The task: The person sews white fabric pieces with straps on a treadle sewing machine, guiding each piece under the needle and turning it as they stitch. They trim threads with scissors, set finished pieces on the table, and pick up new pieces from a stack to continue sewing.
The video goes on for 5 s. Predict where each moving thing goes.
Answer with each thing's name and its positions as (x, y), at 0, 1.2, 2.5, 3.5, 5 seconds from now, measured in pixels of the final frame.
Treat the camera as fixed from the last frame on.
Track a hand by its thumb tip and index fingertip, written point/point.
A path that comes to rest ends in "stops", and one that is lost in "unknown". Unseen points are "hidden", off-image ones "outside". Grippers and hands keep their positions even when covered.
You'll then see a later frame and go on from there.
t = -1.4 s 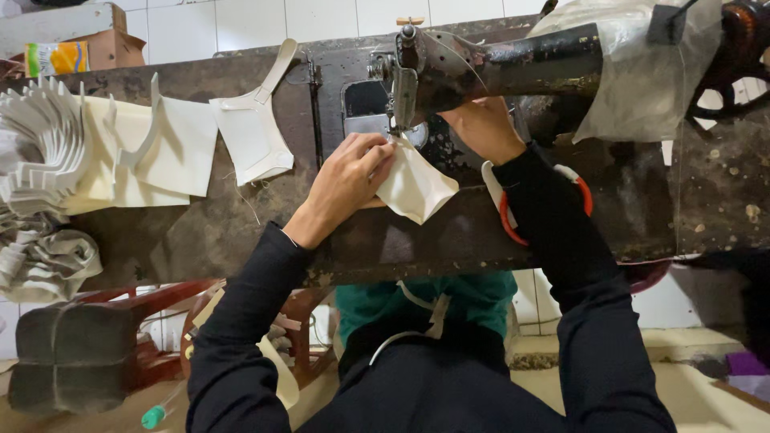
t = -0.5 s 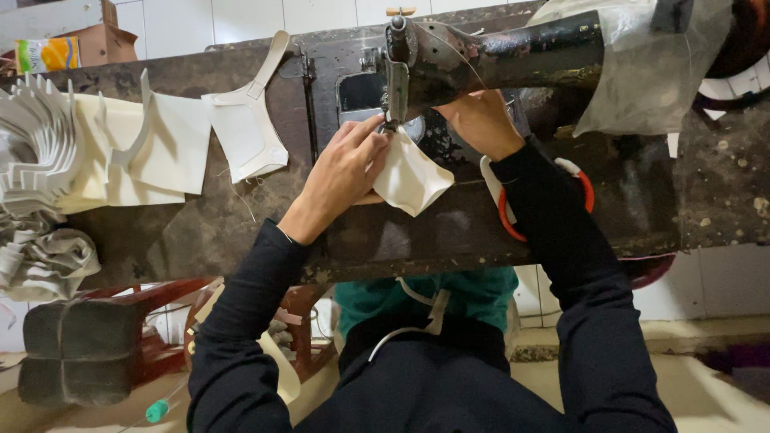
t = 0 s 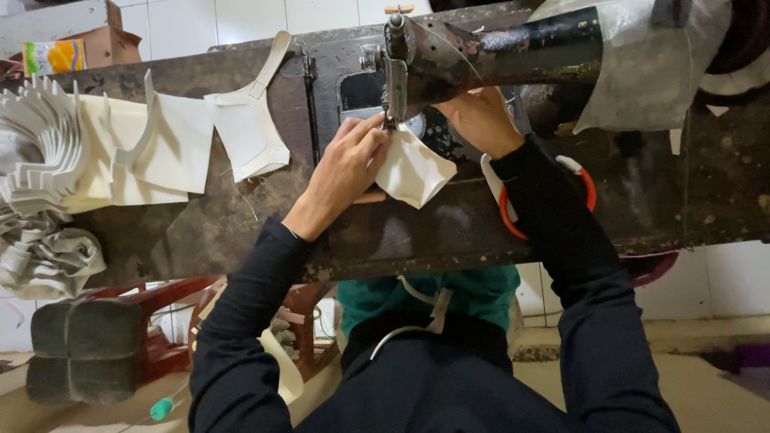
white fabric piece with strap: (411, 166) (415, 159) (430, 130) (431, 123) (433, 119)
left hand: (386, 146)/(383, 139) (384, 140)/(380, 132) (387, 126)/(379, 112) (388, 121)/(380, 110) (383, 126)/(385, 109)
right hand: (429, 102)/(428, 90) (431, 96)/(425, 82) (441, 91)/(435, 74) (435, 95)/(434, 82) (447, 78)/(438, 58)

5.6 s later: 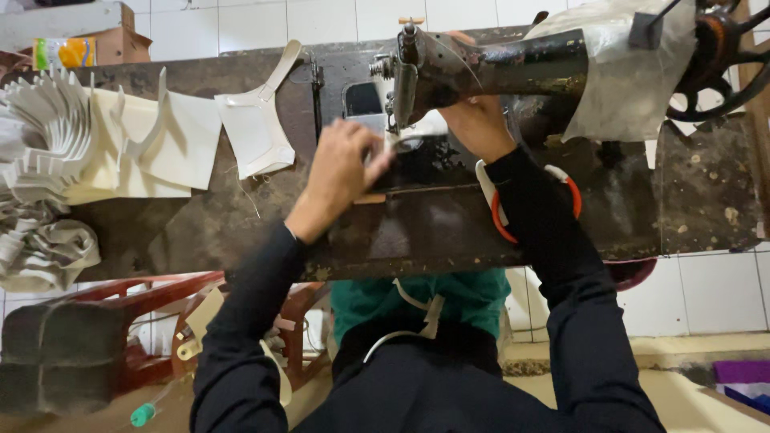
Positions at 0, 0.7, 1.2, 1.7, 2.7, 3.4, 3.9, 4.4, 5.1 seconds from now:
white fabric piece with strap: (421, 120) (367, 114) (369, 101) (378, 91) (377, 55) (371, 53) (362, 58) (345, 75) (345, 75)
white fabric piece with strap: (256, 127) (256, 127) (256, 127) (256, 127) (256, 127) (256, 127) (256, 127) (271, 137) (224, 145)
left hand: (389, 152)/(379, 144) (401, 172)/(380, 135) (393, 166)/(380, 123) (393, 165)/(387, 120) (393, 145)/(388, 114) (392, 136)/(391, 115) (392, 137)/(391, 119) (272, 96)/(251, 95) (364, 156)/(361, 137)
right hand: (435, 97)/(433, 82) (428, 177)/(425, 162) (416, 160)/(406, 149) (423, 161)/(410, 148) (434, 114)/(462, 132) (436, 116)/(427, 114) (432, 102)/(425, 105) (379, 239)/(368, 199) (403, 197)/(401, 178)

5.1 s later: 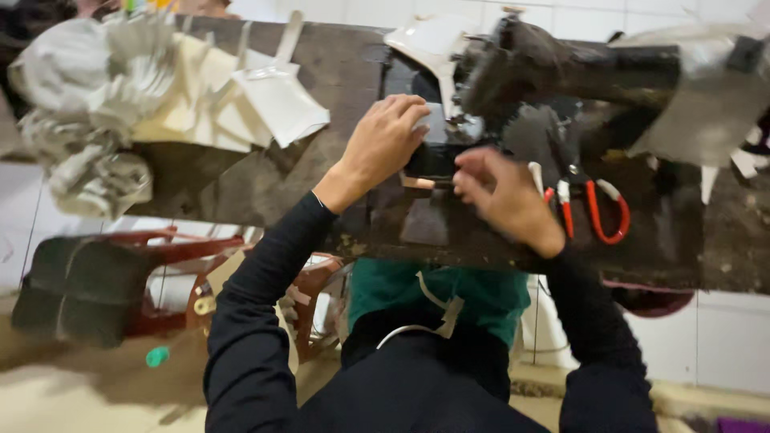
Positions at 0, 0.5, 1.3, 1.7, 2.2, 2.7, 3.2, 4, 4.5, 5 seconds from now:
white fabric piece with strap: (431, 48) (439, 41) (443, 32) (443, 32) (443, 32) (443, 32) (443, 32) (438, 31) (440, 33) (434, 42)
left hand: (424, 132)/(425, 112) (447, 132)/(454, 106) (450, 100)/(445, 75) outside outside outside outside (443, 108)/(451, 82) (446, 126)/(461, 99) (448, 125)/(461, 97)
right hand: (457, 178)/(458, 159) (495, 111)/(500, 125) (494, 125)/(502, 131) (444, 197)/(446, 186) (442, 199)/(442, 186) (440, 199)/(440, 186) (441, 199)/(441, 189) (497, 117)/(497, 118) (504, 97)/(502, 80) (504, 110)/(503, 118)

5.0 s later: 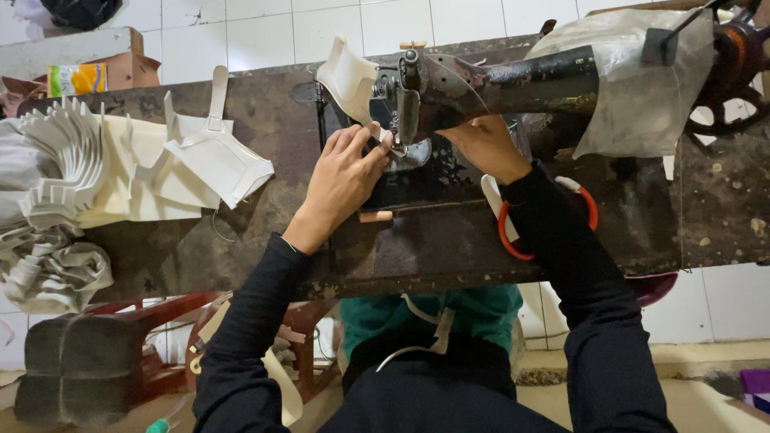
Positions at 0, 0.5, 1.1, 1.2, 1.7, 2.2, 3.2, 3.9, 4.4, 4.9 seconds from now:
white fabric piece with strap: (349, 84) (329, 109) (314, 150) (318, 161) (330, 185) (338, 198) (411, 246) (426, 235) (428, 215) (421, 204)
left hand: (384, 161)/(389, 132) (387, 170)/(387, 141) (383, 187)/(389, 150) (390, 205)/(391, 154) (394, 191)/(397, 161) (408, 182)/(405, 158) (397, 211)/(396, 187) (407, 202)/(405, 177) (408, 188)/(398, 158) (401, 173)/(388, 139)
right hand: (443, 129)/(443, 136) (439, 125)/(434, 124) (438, 127)/(436, 128) (438, 127)/(437, 127) (440, 129)/(442, 131) (441, 129)/(441, 136) (424, 184)/(412, 164) (431, 175)/(420, 162) stops

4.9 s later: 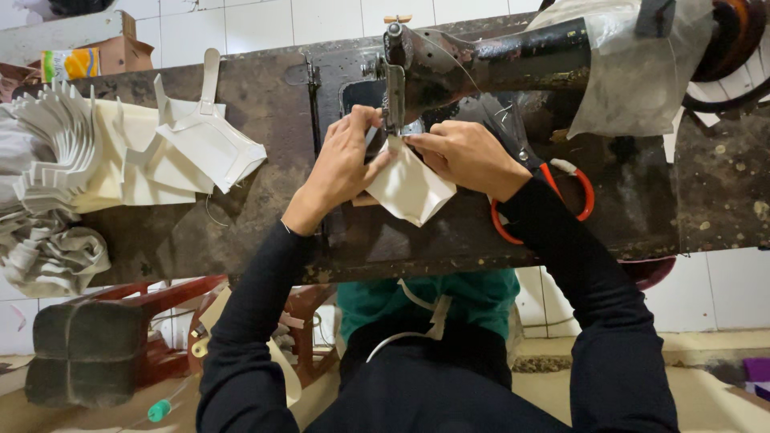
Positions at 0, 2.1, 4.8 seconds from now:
white fabric piece with strap: (409, 185) (397, 188) (342, 165)
black spoked sewing machine handwheel: (734, 42) (749, 26) (760, 35)
left hand: (389, 155)/(375, 119) (365, 183)/(355, 187) unknown
right hand: (423, 155)/(407, 140) outside unknown

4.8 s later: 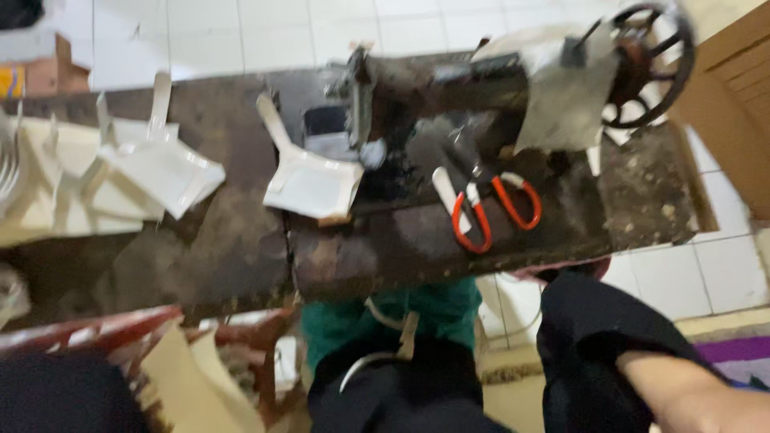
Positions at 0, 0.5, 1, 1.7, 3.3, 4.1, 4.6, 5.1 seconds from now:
white fabric piece with strap: (309, 178) (309, 178) (309, 178) (295, 167) (305, 142) (307, 119) (312, 109) (299, 142)
small white fabric tab: hidden (553, 280) (437, 220) (401, 168) hidden hidden hidden hidden

